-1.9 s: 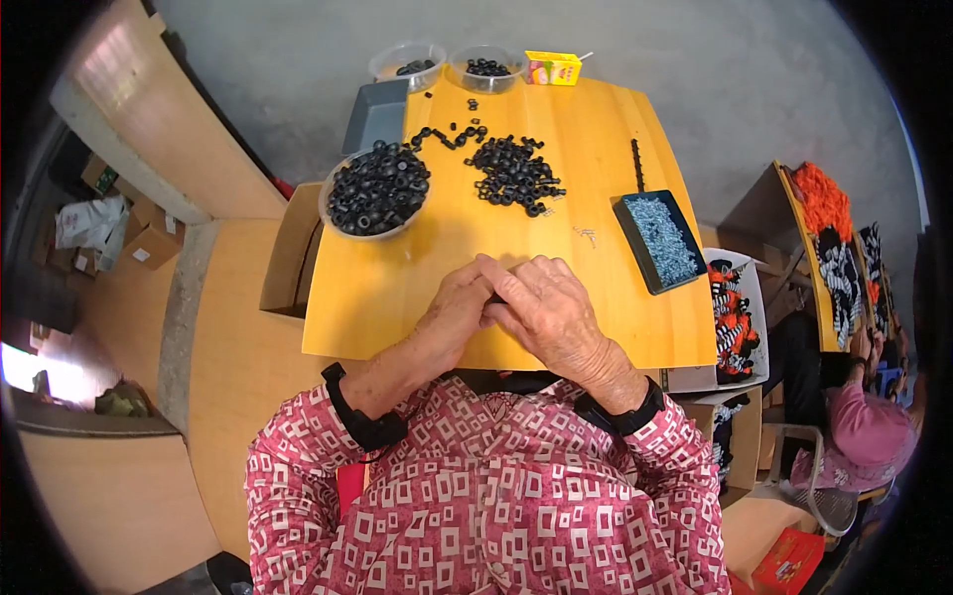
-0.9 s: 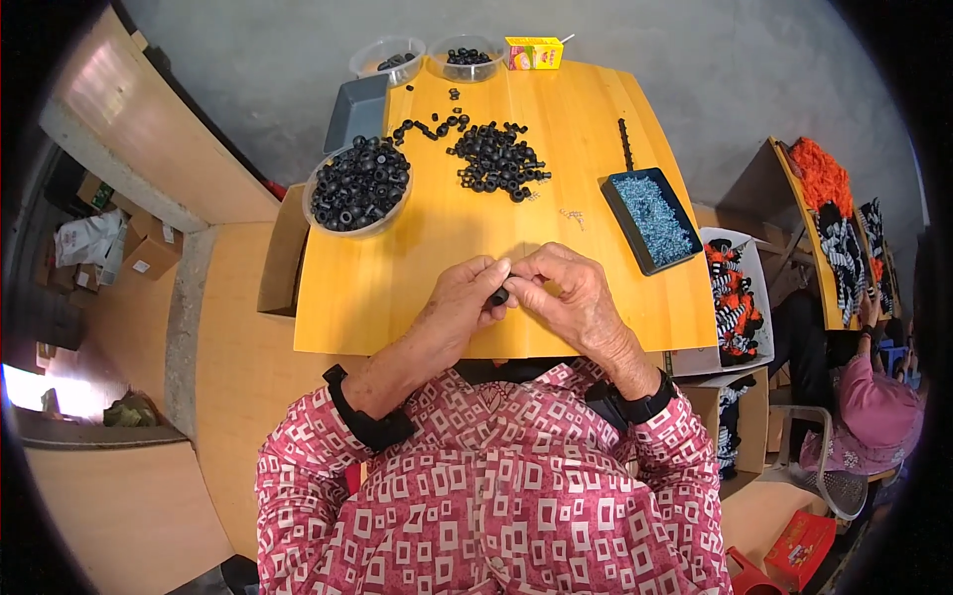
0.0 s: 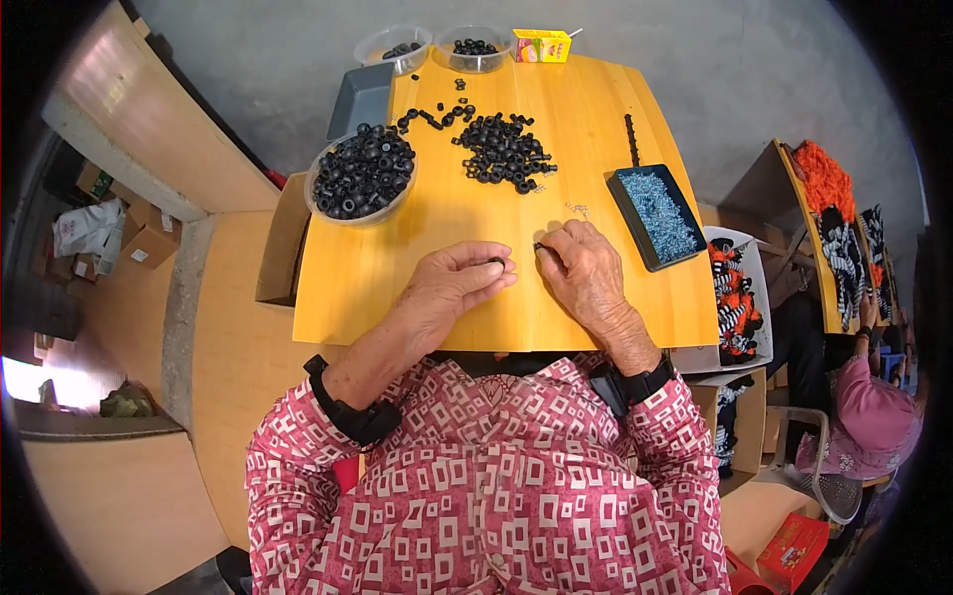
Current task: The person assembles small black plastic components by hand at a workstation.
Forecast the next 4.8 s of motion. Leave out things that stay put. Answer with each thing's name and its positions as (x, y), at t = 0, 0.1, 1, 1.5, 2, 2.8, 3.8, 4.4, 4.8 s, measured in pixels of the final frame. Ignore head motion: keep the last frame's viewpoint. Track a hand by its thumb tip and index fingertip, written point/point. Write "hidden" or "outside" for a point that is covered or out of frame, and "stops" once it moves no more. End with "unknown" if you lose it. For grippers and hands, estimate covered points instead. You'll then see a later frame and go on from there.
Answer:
round black plastic ring bead: (497, 265) (502, 265) (509, 279) (513, 275) (512, 274) (520, 281) (533, 290) (528, 295) (510, 277)
tiny metal pin: hidden hidden hidden hidden hidden (563, 261) (543, 291) hidden hidden
left hand: (494, 261)/(504, 253) (496, 262)/(506, 253) (500, 270)/(506, 274) (503, 273)/(512, 267) (502, 274)/(510, 267) (510, 285)/(519, 267) (522, 292)/(533, 288) (519, 294)/(533, 295) (501, 278)/(513, 279)
right hand: (547, 254)/(546, 243) (545, 255)/(544, 243) (512, 290)/(516, 273) (552, 261)/(555, 250) (590, 218)/(599, 219) (573, 264)/(573, 256) (548, 298)/(552, 288) (541, 318)/(543, 298) (572, 256)/(574, 236)

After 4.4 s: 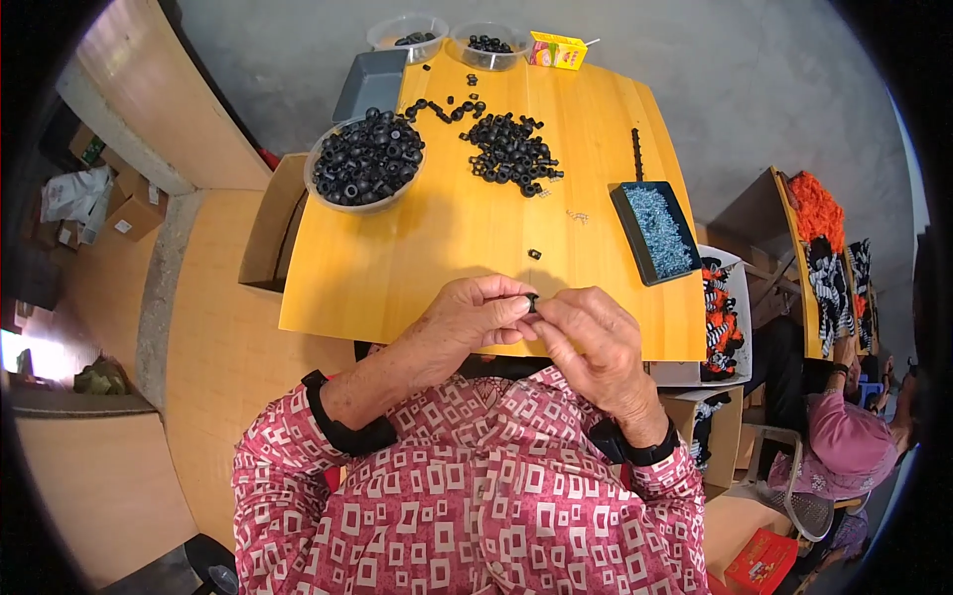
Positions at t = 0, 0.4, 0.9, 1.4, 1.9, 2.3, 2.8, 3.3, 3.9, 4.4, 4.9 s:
round black plastic ring bead: (530, 300) (515, 281) (502, 264) (513, 257) (514, 257) (512, 254) (521, 267) (527, 275) (544, 303) (546, 309) (544, 311)
small black plastic connector: (535, 254) (535, 254) (535, 267) (510, 277) (511, 277) (515, 274) (529, 282) (545, 291) (562, 299) (563, 311) (559, 315)
left hand: (523, 299)/(534, 301) (506, 282)/(517, 283) (493, 264)/(505, 264) (505, 257)/(517, 257) (507, 260)/(516, 258) (506, 259)/(513, 254) (516, 269)/(527, 268) (518, 276)/(529, 276) (535, 298)/(548, 306) (541, 309)/(550, 313) (541, 309)/(550, 313)
right hand: (544, 325)/(549, 305) (575, 264)/(578, 245) (540, 278)/(541, 261) (514, 291)/(519, 278) (516, 286)/(522, 275) (520, 287)/(528, 271) (528, 305)/(530, 284) (547, 299)/(554, 286) (567, 309)/(572, 296) (568, 320)/(573, 307) (564, 326)/(566, 310)

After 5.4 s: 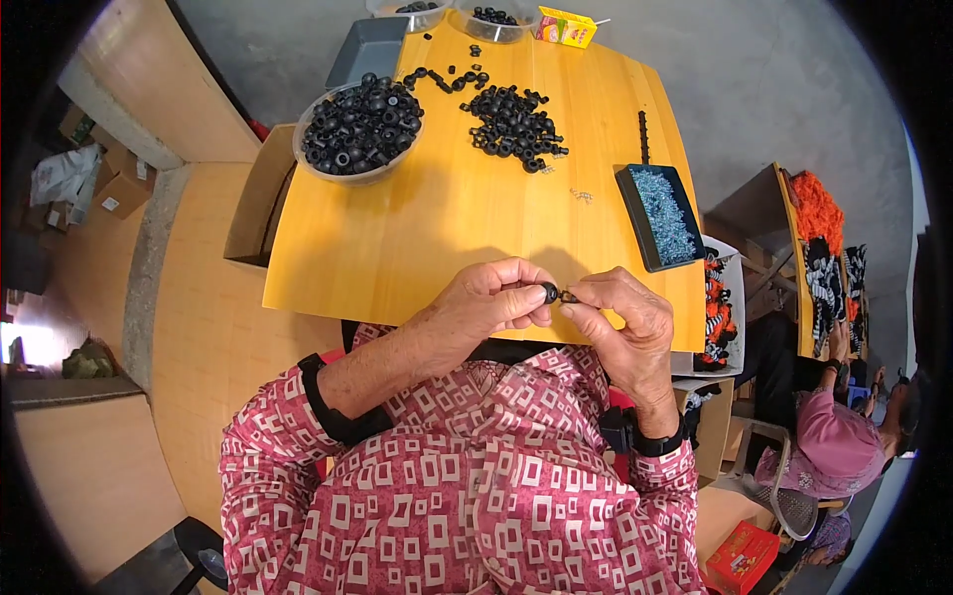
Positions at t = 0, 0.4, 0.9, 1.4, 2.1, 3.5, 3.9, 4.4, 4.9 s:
round black plastic ring bead: (548, 293) (547, 294) (542, 288) (542, 292) (533, 292) (530, 263) (530, 264) (524, 269) (489, 224)
small black plastic connector: (567, 297) (561, 298) (556, 293) (553, 297) hidden hidden hidden (510, 185) hidden
left hand: (541, 288)/(551, 296) (543, 293)/(550, 296) (537, 287)/(545, 289) (537, 292)/(545, 291) (531, 300)/(538, 297) (518, 253)/(532, 260) (521, 255)/(531, 262) (515, 255)/(525, 263) (476, 219)/(498, 217)
right hand: (571, 310)/(576, 296) (568, 310)/(575, 301) (561, 304)/(566, 294) (559, 304)/(567, 297) (554, 310)/(557, 304) (525, 276)/(541, 267) (526, 279)/(540, 253) (533, 277)/(543, 251) (572, 139)/(569, 134)

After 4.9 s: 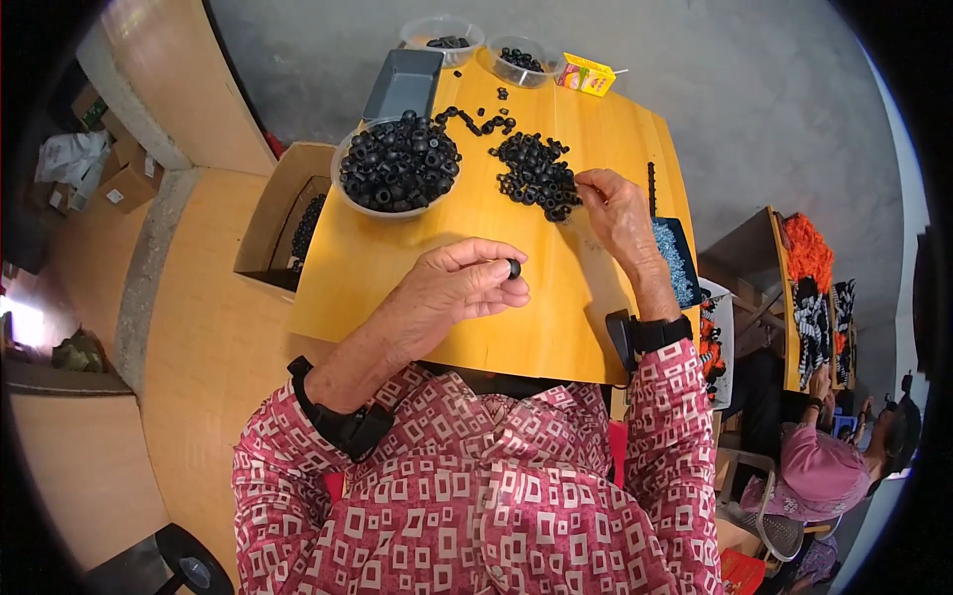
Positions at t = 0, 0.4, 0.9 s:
right hand: (585, 189)/(582, 184) (587, 213)/(583, 205) (574, 216)/(571, 208)

